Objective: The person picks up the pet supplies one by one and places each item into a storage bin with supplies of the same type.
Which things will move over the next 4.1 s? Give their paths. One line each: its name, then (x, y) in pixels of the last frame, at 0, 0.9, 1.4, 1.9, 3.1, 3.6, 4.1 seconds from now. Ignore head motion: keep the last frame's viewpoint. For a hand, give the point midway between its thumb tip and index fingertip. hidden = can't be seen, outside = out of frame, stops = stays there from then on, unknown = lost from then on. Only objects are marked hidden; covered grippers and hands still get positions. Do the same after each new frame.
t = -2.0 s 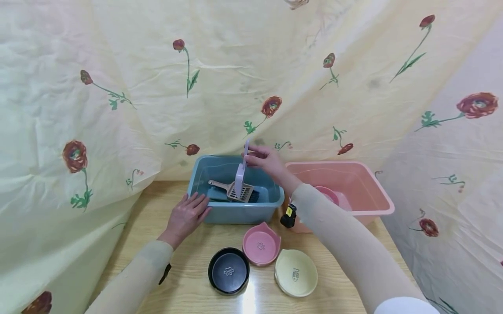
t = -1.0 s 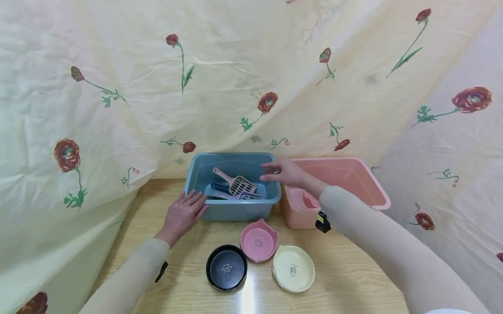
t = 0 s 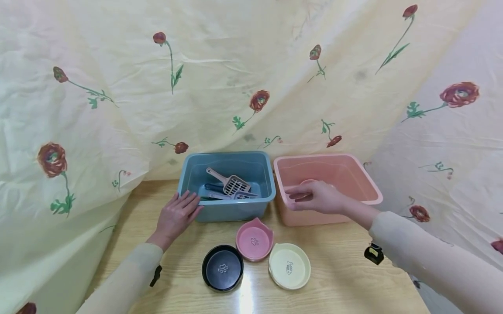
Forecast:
right hand: (296, 201) (307, 233) (308, 243) (304, 245) (299, 251) stops

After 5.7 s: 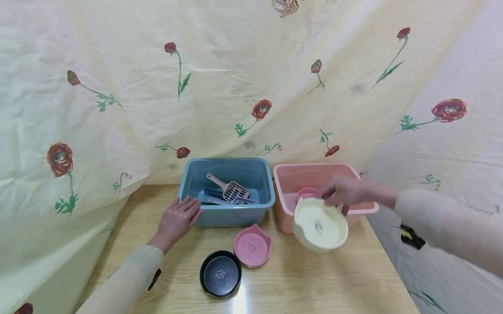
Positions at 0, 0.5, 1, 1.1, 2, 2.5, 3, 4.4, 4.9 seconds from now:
cream cat-ear pet bowl: (320, 225) (309, 188) (300, 204) stops
pink cat-ear pet bowl: (252, 247) (252, 247) (252, 247) (252, 247) (252, 247) (252, 246) (250, 253) (329, 185) (332, 198)
right hand: (326, 205) (317, 170) (309, 183) (308, 181) (271, 232) (263, 233) (260, 238) (332, 171) (335, 186)

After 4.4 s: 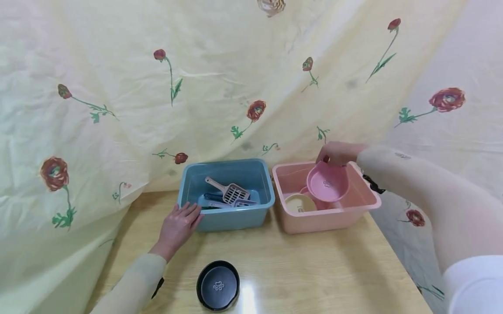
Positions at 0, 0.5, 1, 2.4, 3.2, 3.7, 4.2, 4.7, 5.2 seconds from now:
pink cat-ear pet bowl: (328, 182) (332, 195) (333, 200) stops
black paw-print pet bowl: (218, 285) (218, 285) (218, 285) (218, 285) (214, 283) (212, 285) (219, 286) (278, 219) (310, 185)
right hand: (330, 168) (334, 183) unknown

